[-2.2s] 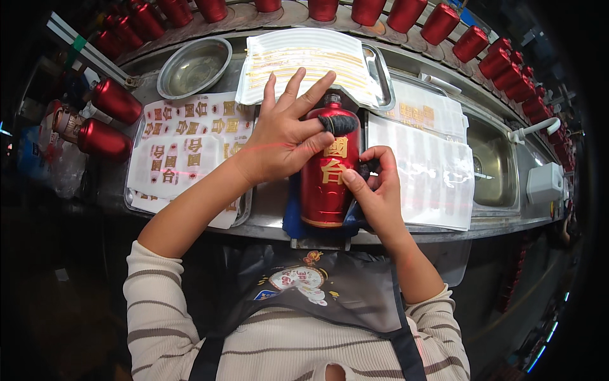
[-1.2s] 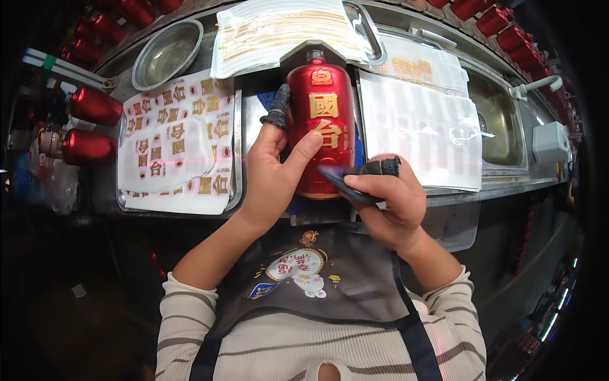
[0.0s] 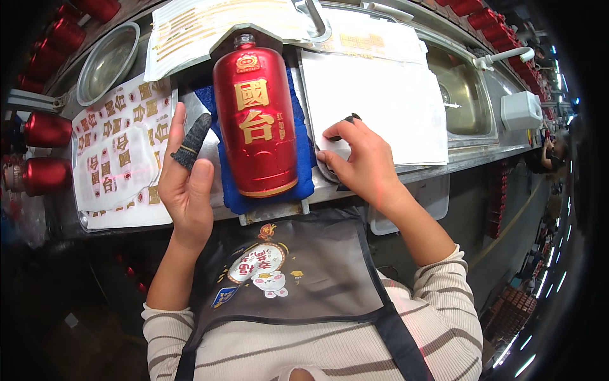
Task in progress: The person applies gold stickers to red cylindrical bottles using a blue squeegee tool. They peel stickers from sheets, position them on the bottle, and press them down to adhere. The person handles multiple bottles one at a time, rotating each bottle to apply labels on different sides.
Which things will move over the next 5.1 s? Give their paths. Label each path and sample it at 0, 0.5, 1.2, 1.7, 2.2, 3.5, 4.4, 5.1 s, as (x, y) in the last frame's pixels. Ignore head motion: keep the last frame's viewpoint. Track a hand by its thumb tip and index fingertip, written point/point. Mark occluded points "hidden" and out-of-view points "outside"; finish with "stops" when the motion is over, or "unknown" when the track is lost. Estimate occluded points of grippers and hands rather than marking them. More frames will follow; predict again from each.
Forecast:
blue squeegee: (360, 148) (357, 179) (529, 203) (452, 209) (444, 176) (492, 103) (353, 181) (342, 178)
white cover sheet: (375, 110) (378, 111) (502, 131) (448, 191) hidden hidden hidden hidden
gold band sticker with green seal: hidden hidden (440, 109) (440, 109) (440, 109) (459, 81) (268, 153) (270, 154)
left hand: (206, 159)/(199, 119) (199, 156)/(195, 120) (163, 139)/(164, 104) (156, 131)/(156, 100) (147, 128)/(148, 98) (283, 51)/(288, 65) (217, 155)/(211, 148) (225, 154)/(216, 148)
right hand: (325, 154)/(333, 139) (346, 142)/(347, 137) (554, 184)/(556, 179) (469, 205)/(471, 208) (446, 134)/(458, 133) (467, 65)/(470, 66) (316, 144)/(316, 143) (303, 141)/(308, 141)

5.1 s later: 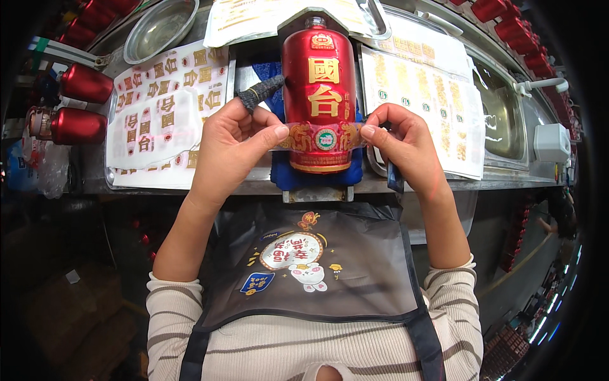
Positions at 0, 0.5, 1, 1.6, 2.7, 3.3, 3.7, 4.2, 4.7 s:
blue squeegee: (394, 174) (392, 174) (391, 175) (390, 173) hidden (390, 150) (376, 155) (347, 155) (387, 155)
left hand: (284, 129)/(275, 121) (287, 127)/(275, 120) (290, 127)/(277, 123) (290, 126)/(279, 103) (311, 152)/(290, 90) (307, 155)/(286, 94) (305, 153)/(284, 92) (310, 148)/(291, 93) (315, 159)/(308, 137)
right hand: (362, 130)/(366, 132) (362, 129)/(366, 130) (359, 127)/(363, 130) (358, 127)/(360, 128) (343, 149)/(360, 111) (388, 134)/(398, 104) (373, 143)/(388, 132) (348, 163)/(350, 145) (371, 155)/(380, 142)

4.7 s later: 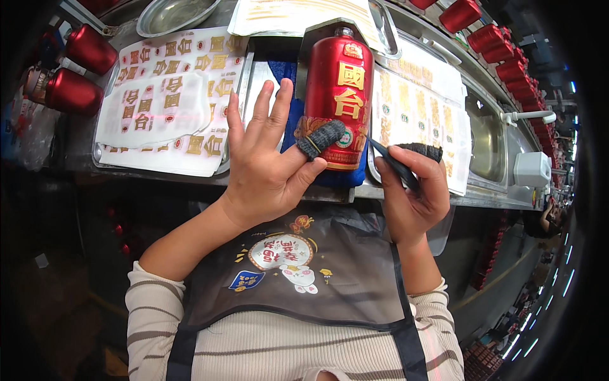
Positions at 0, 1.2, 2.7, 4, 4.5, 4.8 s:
blue squeegee: (393, 163) (369, 169) (345, 157) (366, 186) (376, 194) (374, 193)
gold band sticker with green seal: (343, 138) (306, 111) (351, 136) (334, 139) stops
left hand: (322, 161)/(315, 139) (329, 173)/(305, 103) (282, 134)/(291, 91) (320, 118)/(297, 95) (337, 123)/(304, 105) (335, 125)/(305, 102)
right hand: (376, 163)/(390, 150) (371, 150)/(375, 145) (347, 181)/(343, 165) (359, 130)/(356, 146) (356, 146)/(359, 145) (356, 144)/(357, 146)

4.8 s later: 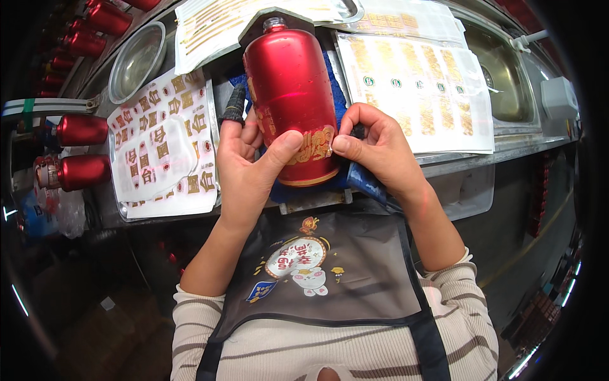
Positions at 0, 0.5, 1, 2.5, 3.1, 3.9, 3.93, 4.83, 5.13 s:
blue squeegee: (369, 185) (368, 202) (359, 183) (361, 180) (364, 180) (357, 186) (357, 186) (364, 181) (361, 180)
gold band sticker with green seal: (308, 146) (313, 150) (301, 147) (302, 141) (301, 143) (295, 141) (295, 142) (290, 140) (297, 142)
left hand: (298, 131)/(268, 113) (303, 132)/(270, 114) (322, 147)/(273, 127) (325, 138)/(278, 114) (326, 145)/(274, 117) (321, 133)/(274, 111) (322, 132)/(274, 111) (319, 127)/(268, 105) (325, 146)/(274, 112)
right hand: (333, 138)/(339, 137) (341, 150)/(347, 151) (332, 130)/(345, 132) (333, 136)/(346, 136) (331, 132)/(344, 134) (324, 139)/(342, 139) (324, 141)/(342, 139) (326, 136)/(335, 137) (331, 128)/(338, 140)

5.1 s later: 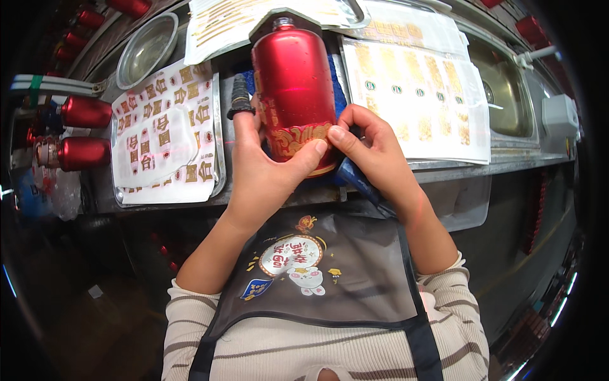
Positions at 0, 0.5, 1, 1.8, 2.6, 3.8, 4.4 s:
red bottle with gold characters: (295, 98) (300, 88) (302, 99) (295, 99) (302, 97) (309, 92) (300, 101)
blue squeegee: (358, 181) (295, 146) (362, 144) (353, 126) (346, 139) (320, 176) (339, 133)
gold band sticker with green seal: (297, 138) (301, 138) (305, 139) (304, 138) (300, 137) (321, 141) (291, 138)
left hand: (324, 144)/(276, 108) (316, 162)/(265, 98) (313, 169)/(268, 102) (306, 170)/(302, 124) (303, 163)/(283, 125) (320, 170)/(302, 104) (189, 60)/(216, 53)
right hand: (331, 127)/(337, 140) (302, 145)/(304, 121) (358, 131)/(365, 114) (351, 128)/(352, 110) (357, 154)/(354, 135) (331, 184)/(321, 178) (313, 166)/(344, 97)

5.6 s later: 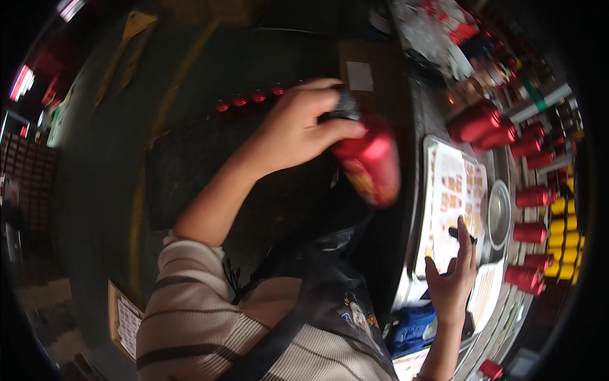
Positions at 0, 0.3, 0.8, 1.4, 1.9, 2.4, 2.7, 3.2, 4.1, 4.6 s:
red bottle with gold characters: (367, 160) (222, 130) (196, 135) hidden hidden hidden hidden hidden hidden hidden
blue squeegee: hidden hidden hidden (461, 284) (386, 363) (389, 360) (390, 358) (392, 355) (395, 366) (441, 340)
plain red bottle: (473, 122) (473, 122) (473, 122) (473, 122) (479, 136) (410, 327) (420, 321) (418, 319) (413, 320) (413, 320)
left hand: (343, 131)/(340, 122) (217, 120)/(211, 120) (194, 134)/(192, 134) (351, 73)/(353, 61) (495, 141)/(485, 103) (435, 343)/(438, 314) (433, 341)/(446, 308) (441, 321)/(454, 295) (483, 244)/(486, 228) (509, 287)/(516, 283)
right hand: (430, 264)/(458, 221) (450, 252)/(473, 224) (500, 218)/(512, 201) (454, 283)/(473, 272) (413, 347)/(430, 345) (378, 334)/(418, 344) (384, 329)/(421, 342) (384, 347)/(415, 343) (414, 352)/(428, 348) (462, 330)/(471, 319)

